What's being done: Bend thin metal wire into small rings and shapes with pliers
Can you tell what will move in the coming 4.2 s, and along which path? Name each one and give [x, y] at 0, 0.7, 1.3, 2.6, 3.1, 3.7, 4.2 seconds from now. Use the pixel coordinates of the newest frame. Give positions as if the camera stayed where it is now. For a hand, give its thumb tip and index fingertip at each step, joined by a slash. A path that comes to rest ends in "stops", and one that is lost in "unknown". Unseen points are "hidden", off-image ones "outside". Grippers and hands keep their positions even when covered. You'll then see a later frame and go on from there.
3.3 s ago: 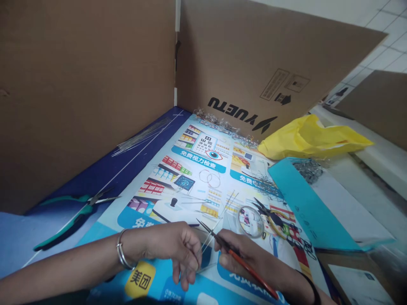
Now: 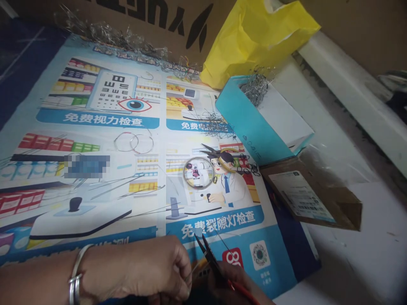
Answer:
red-handled scissors: hidden [227, 285] [268, 213] hidden [269, 216] stops
bundle of thin metal wires: [194, 269] [175, 253] [153, 233] [103, 195] [110, 195] stops
left hand: [183, 299]/[185, 303] outside/[184, 303] [159, 255]/[156, 257] [116, 201]/[125, 202] [122, 203]/[128, 204] stops

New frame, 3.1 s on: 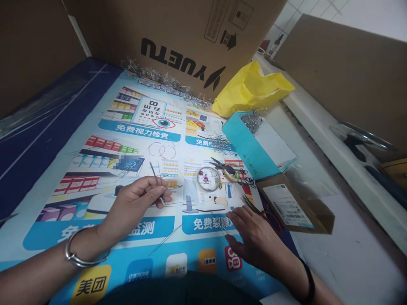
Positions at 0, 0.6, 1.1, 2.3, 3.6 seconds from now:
bundle of thin metal wires: [157, 181] [157, 182] [158, 182] [165, 196] [163, 215]
short metal wire pieces: hidden hidden [235, 225] [199, 199] [172, 215]
left hand: [165, 187]/[166, 190] [166, 187]/[166, 191] [166, 187]/[166, 190] [173, 204]/[175, 210] [159, 221]/[163, 225]
right hand: [231, 233]/[229, 225] [229, 228]/[224, 229] [235, 216]/[232, 212] [193, 211]/[192, 217] [168, 220]/[166, 226]

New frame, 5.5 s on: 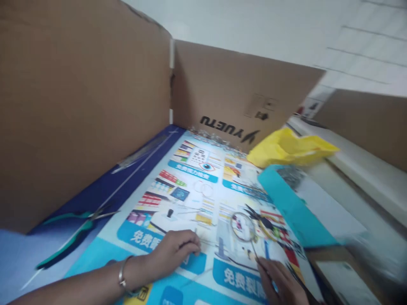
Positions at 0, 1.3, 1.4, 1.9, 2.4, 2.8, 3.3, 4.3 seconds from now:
bundle of thin metal wires: [198, 243] [189, 230] [188, 230] [188, 229] [187, 229] [194, 239] [198, 267] [200, 211]
short metal wire pieces: hidden [329, 287] [328, 288] [322, 273] hidden hidden hidden hidden
left hand: [198, 247]/[201, 257] [196, 241]/[193, 243] [196, 241]/[193, 243] unknown

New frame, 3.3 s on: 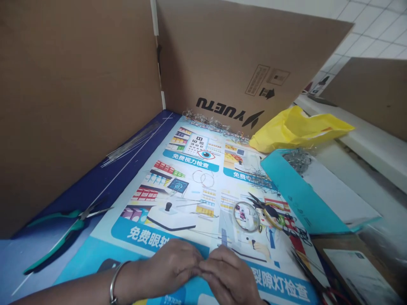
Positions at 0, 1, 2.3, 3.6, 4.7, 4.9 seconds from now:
bundle of thin metal wires: [198, 267] [200, 203] [193, 209] [185, 208] [179, 199] [187, 210]
left hand: [203, 271]/[201, 277] [186, 204]/[186, 208] [186, 214]/[185, 216] [158, 167]/[158, 170] [158, 182]/[160, 185] [176, 209]/[179, 213]
right hand: [206, 273]/[199, 267] [227, 214]/[221, 211] [204, 211]/[195, 206] [203, 210]/[196, 211] [207, 210]/[199, 208] [198, 215]/[195, 217]

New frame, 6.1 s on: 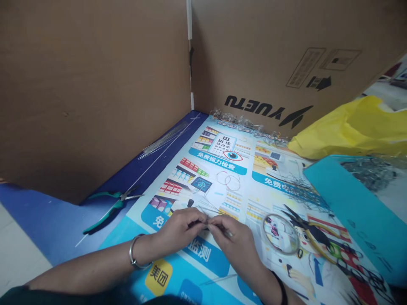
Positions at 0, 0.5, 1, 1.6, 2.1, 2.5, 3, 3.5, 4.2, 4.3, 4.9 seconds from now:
bundle of thin metal wires: [209, 223] [209, 222] [210, 222] [212, 220] [212, 219] [209, 216] [207, 217] [202, 208] [208, 211] stops
left hand: [203, 224]/[208, 227] [200, 226]/[207, 231] [200, 225]/[206, 231] [199, 211]/[200, 216] [198, 211]/[197, 215] [197, 211]/[196, 215] [195, 206]/[194, 209] [193, 204]/[193, 208] [205, 213]/[205, 214] [207, 217]/[208, 216] [195, 213]/[198, 218]
right hand: [212, 226]/[208, 228] [213, 225]/[209, 227] [215, 225]/[212, 227] [258, 200]/[255, 202] [237, 215]/[230, 213] [241, 217]/[235, 215] [225, 223]/[225, 228] [223, 225]/[216, 228] [220, 222]/[216, 227] [219, 223]/[215, 228] [227, 226]/[224, 230]

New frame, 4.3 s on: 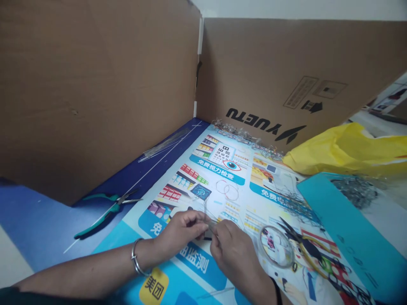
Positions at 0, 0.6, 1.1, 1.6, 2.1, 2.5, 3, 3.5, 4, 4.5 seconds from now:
bundle of thin metal wires: [209, 221] [207, 220] [207, 226] [203, 224] [206, 227] [205, 229] [204, 231] [206, 232] [210, 220] [218, 226]
left hand: [208, 225]/[209, 225] [198, 221]/[199, 226] [201, 226]/[209, 230] [201, 229]/[202, 238] [203, 230]/[204, 236] [202, 233]/[202, 239] [203, 234]/[201, 242] [203, 232]/[201, 240] [197, 219]/[199, 225] [207, 223]/[207, 225]
right hand: [219, 232]/[215, 238] [226, 236]/[223, 240] [216, 235]/[210, 227] [206, 226]/[203, 230] [210, 229]/[207, 235] [206, 231]/[204, 239] [204, 235]/[201, 238] [212, 230]/[209, 236] [229, 229]/[219, 221] [235, 227]/[224, 225]

